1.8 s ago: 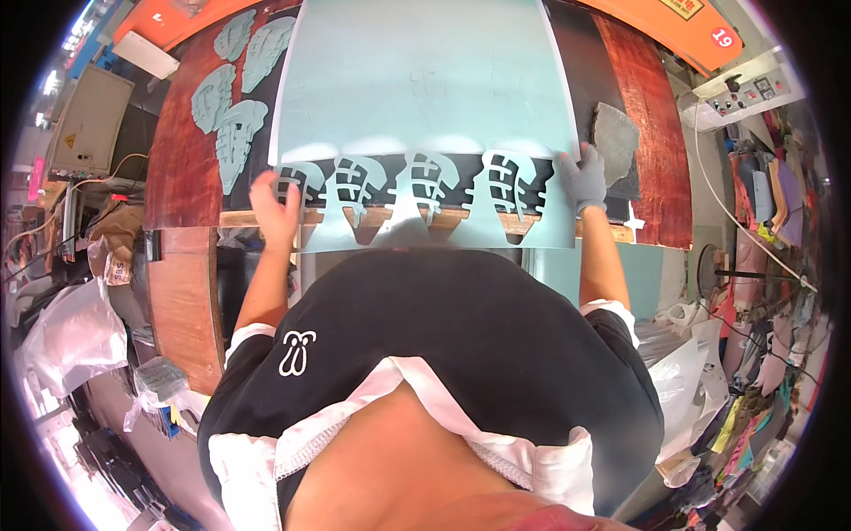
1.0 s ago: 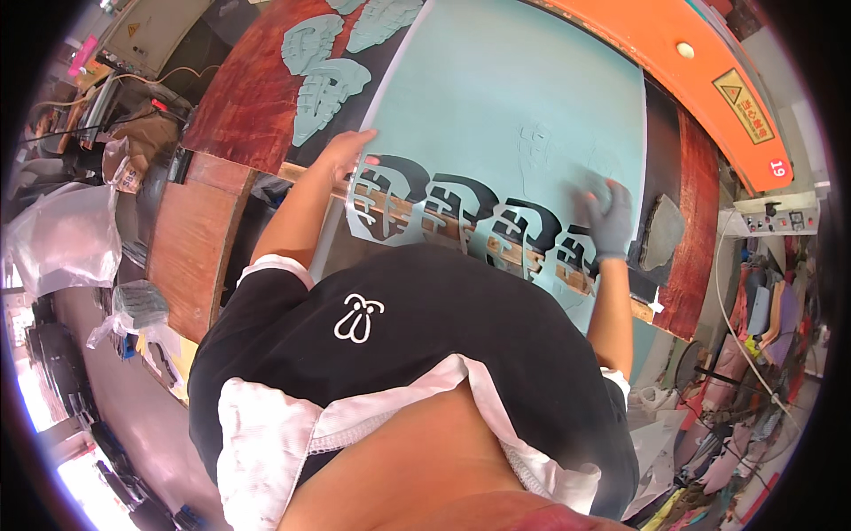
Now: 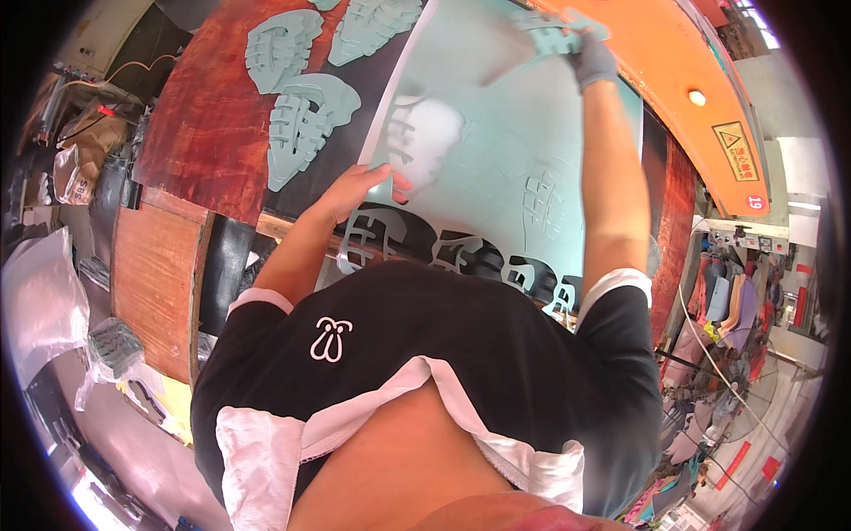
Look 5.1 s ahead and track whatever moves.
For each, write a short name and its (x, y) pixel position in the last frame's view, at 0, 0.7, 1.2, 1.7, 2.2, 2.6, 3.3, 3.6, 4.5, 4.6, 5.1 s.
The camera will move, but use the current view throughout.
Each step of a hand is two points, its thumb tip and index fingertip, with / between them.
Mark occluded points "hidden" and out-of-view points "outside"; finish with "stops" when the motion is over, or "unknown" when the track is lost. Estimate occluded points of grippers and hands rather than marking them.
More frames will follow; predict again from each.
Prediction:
large teal material sheet: (499, 139) (512, 161) (519, 140) (508, 138) (521, 164) (522, 190) (537, 156) (526, 153) (545, 196) (545, 196) (533, 172)
teal slotted shoe upper cutout: hidden (482, 151) (504, 149) (600, 61) hidden hidden hidden hidden hidden hidden hidden
teal slotted shoe upper cutout: (543, 200) (543, 200) (543, 200) (543, 200) (546, 182) (545, 180) (547, 189) (592, 132) hidden hidden hidden
left hand: (390, 165)/(406, 182) (432, 216)/(448, 220) (448, 205)/(465, 215) (446, 214)/(462, 224) (439, 200)/(450, 210) (464, 269)/(446, 237) (511, 226)/(522, 229) (507, 233)/(520, 244) (476, 241)/(462, 230) (510, 281)/(509, 261) (573, 259)/(582, 263)
right hand: (589, 29)/(569, 28) (483, 200)/(480, 184) (534, 150)/(525, 165) (644, 66)/(639, 75) (533, 225)/(537, 214) (536, 216)/(538, 204) (547, 232)/(548, 216) (634, 127)/(622, 134) (584, 252)/(593, 243) (583, 249)/(591, 240) (590, 264)/(592, 247)

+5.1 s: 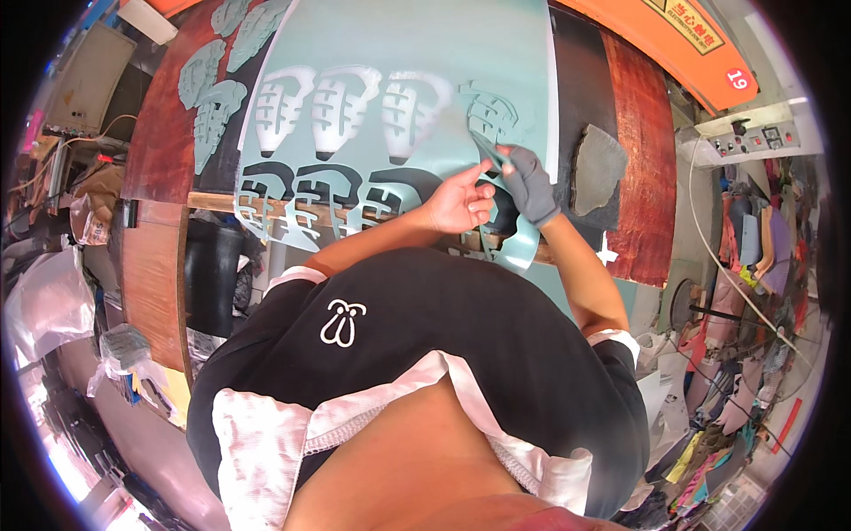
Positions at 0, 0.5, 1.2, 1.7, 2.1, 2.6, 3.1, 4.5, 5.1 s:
large teal material sheet: (406, 93) (405, 90) (393, 71) (393, 71) (393, 71) (393, 71) (393, 71) (401, 117) (401, 90)
teal slotted shoe upper cutout: (489, 117) (508, 99) (640, 34) (507, 96) (306, 134) (218, 68) (217, 116) stops
left hand: (478, 167)/(491, 169) (469, 159)/(475, 128) (462, 169)/(469, 140) (410, 82)/(408, 63) (284, 122)/(283, 102) (256, 175)/(250, 169) (261, 173)/(257, 161) (307, 127)/(302, 101) (302, 131)/(296, 105)
right hand: (503, 169)/(502, 150) (538, 84)/(538, 94) (658, 24)/(646, 34) (559, 61)/(536, 70) (295, 102)/(298, 91) (211, 93)/(214, 79) (403, 96)/(421, 77) (554, 206)/(570, 205) (574, 158)/(604, 148)

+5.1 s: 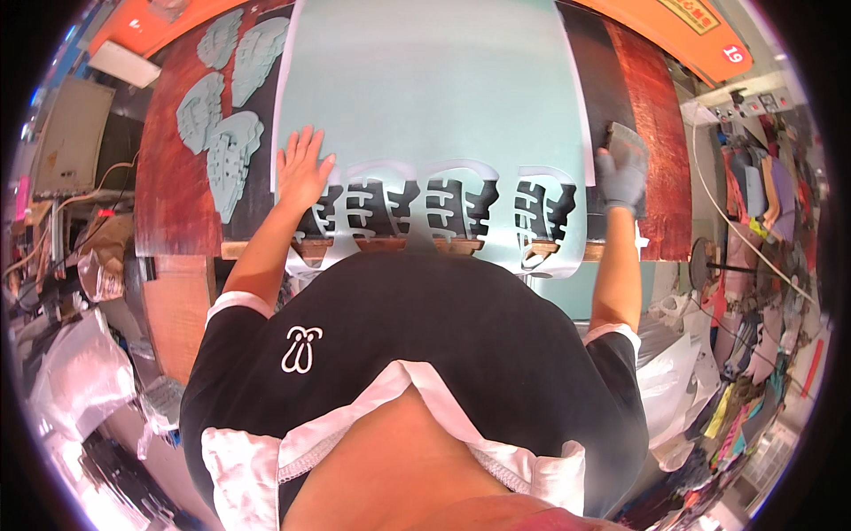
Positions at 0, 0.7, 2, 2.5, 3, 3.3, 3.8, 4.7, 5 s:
grey shield-shaped cutting die: (626, 153) (636, 143) (313, 110) (319, 107) (307, 109) stops
red wooden sliding press table with black mat: (425, 153) (425, 153) (425, 153) (425, 153) (425, 153) (416, 166) (401, 141) (411, 145) (395, 135)
left hand: (331, 159)/(319, 133) (293, 202)/(286, 182) (289, 96)/(288, 78) (299, 80)/(309, 66) (278, 191)/(274, 167) (285, 236)/(283, 231) (279, 216)/(278, 222) (256, 187)/(257, 195) (255, 183)/(254, 193)
right hand: (600, 153)/(625, 141) (626, 147)/(628, 142) (348, 165)/(354, 108) (339, 167)/(347, 115) (380, 143)/(408, 113) (503, 215)/(528, 204) (511, 205)/(523, 201) (594, 169)/(598, 163) (572, 163)/(572, 164)

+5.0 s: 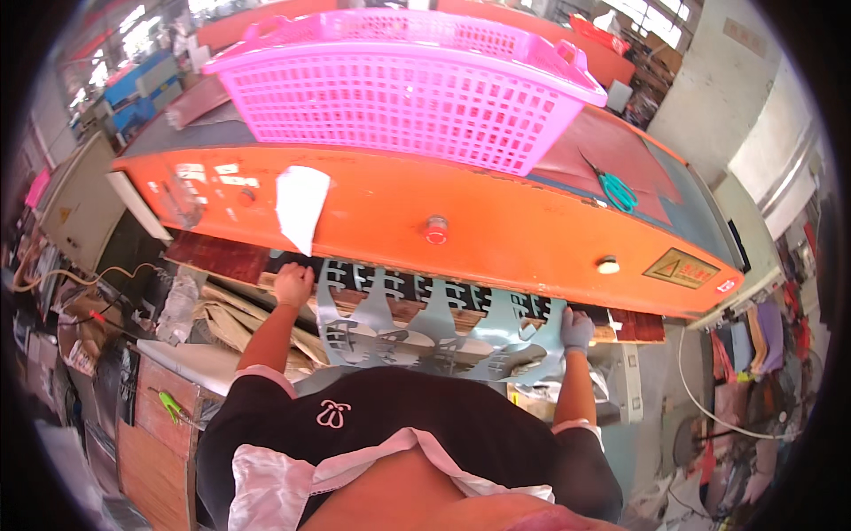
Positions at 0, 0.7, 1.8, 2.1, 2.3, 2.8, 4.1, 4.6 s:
grey shield-shaped cutting die: (386, 221) (386, 221) (353, 377) (347, 380) (346, 382) (407, 402) (382, 420) (382, 420)
red wooden sliding press table with black mat: (425, 289) (399, 371) (365, 468) (365, 468) (365, 468) (365, 468) (365, 468) (370, 472)
left hand: (309, 269)/(303, 278) (291, 367)/(283, 376) (308, 429)/(303, 409) (306, 428)/(294, 401) (305, 427)/(294, 400) (302, 424)/(294, 398) (282, 465)/(274, 442) (271, 471)/(270, 463)
right hand: (567, 311)/(567, 317) (589, 389)/(585, 392) (309, 414)/(347, 380) (311, 417)/(343, 382) (312, 410)/(344, 378) (376, 417)/(411, 392) (479, 482)/(499, 473) (490, 513)/(497, 510)

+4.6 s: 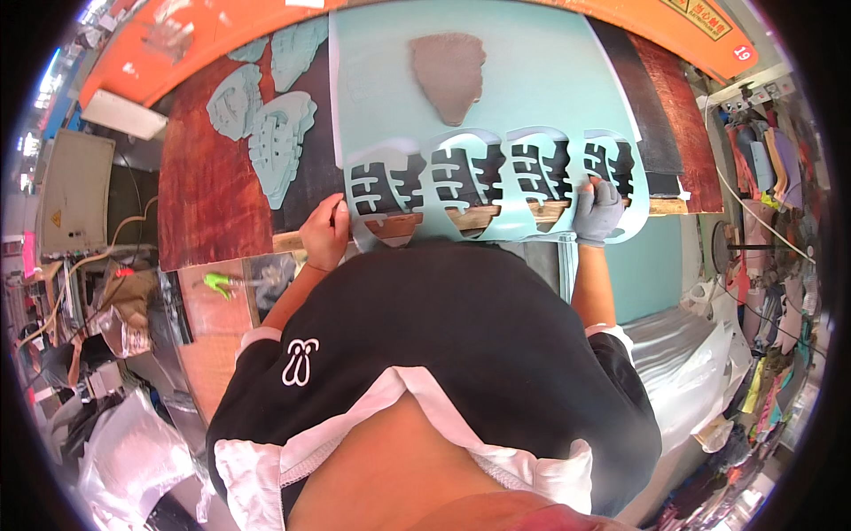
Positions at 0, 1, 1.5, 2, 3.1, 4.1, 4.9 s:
grey shield-shaped cutting die: (447, 74) (447, 74) (447, 74) (447, 74) (469, 243) (550, 260) (550, 272)
red wooden sliding press table with black mat: (452, 143) (492, 167) (476, 167) (463, 261) (479, 367) (479, 367) (489, 342)
left hand: (341, 204)/(338, 196) (302, 198)/(299, 202) (284, 184)/(278, 195) (323, 310)/(320, 323) (427, 315)/(420, 293) (431, 318)/(428, 298) (386, 396)/(372, 385)
right hand: (587, 185)/(592, 183) (610, 149)/(612, 154) (600, 146)/(597, 153) (630, 243)/(626, 247) (439, 309)/(475, 258) (522, 287)/(550, 248) (621, 342)/(632, 337)

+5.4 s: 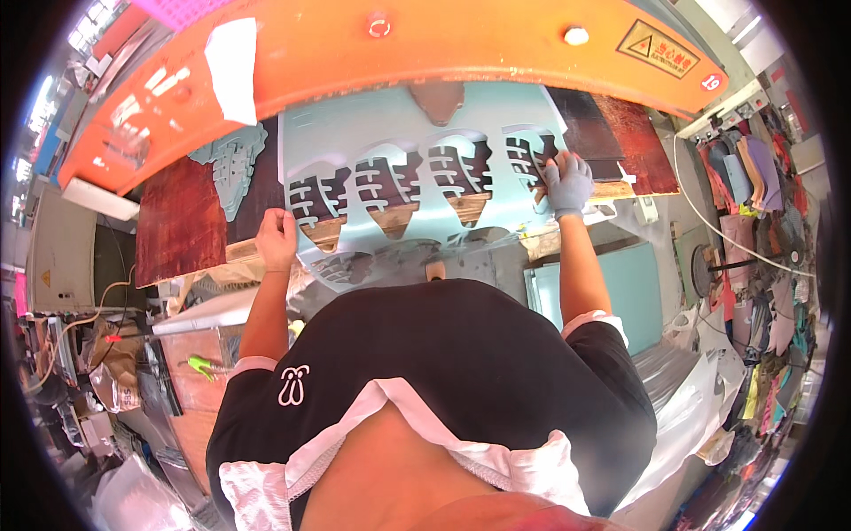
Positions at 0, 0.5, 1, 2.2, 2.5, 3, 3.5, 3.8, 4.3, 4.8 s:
grey shield-shaped cutting die: (437, 97) (437, 97) (437, 97) (437, 97) (478, 230) (481, 240) (555, 233) (549, 236) stops
red wooden sliding press table with black mat: (406, 173) (413, 182) (409, 172) (438, 321) (441, 320) (441, 320) (441, 320) (441, 320) (441, 320) (436, 298)
left hand: (287, 212)/(284, 215) (279, 207)/(276, 219) (275, 188)/(269, 205) (341, 421)/(339, 431) (375, 376)/(354, 362) (450, 327)/(442, 300) (450, 328)/(442, 300) (448, 326)/(439, 297) (447, 321)/(439, 294) (371, 391)/(359, 373)
right hand: (553, 160)/(564, 154) (575, 141)/(572, 144) (564, 138)/(566, 146) (612, 299)/(624, 284) (459, 295)/(491, 253) (471, 296)/(499, 249) (537, 270)/(565, 235) (531, 270)/(560, 236) (563, 261)/(581, 236) (622, 336)/(618, 338)

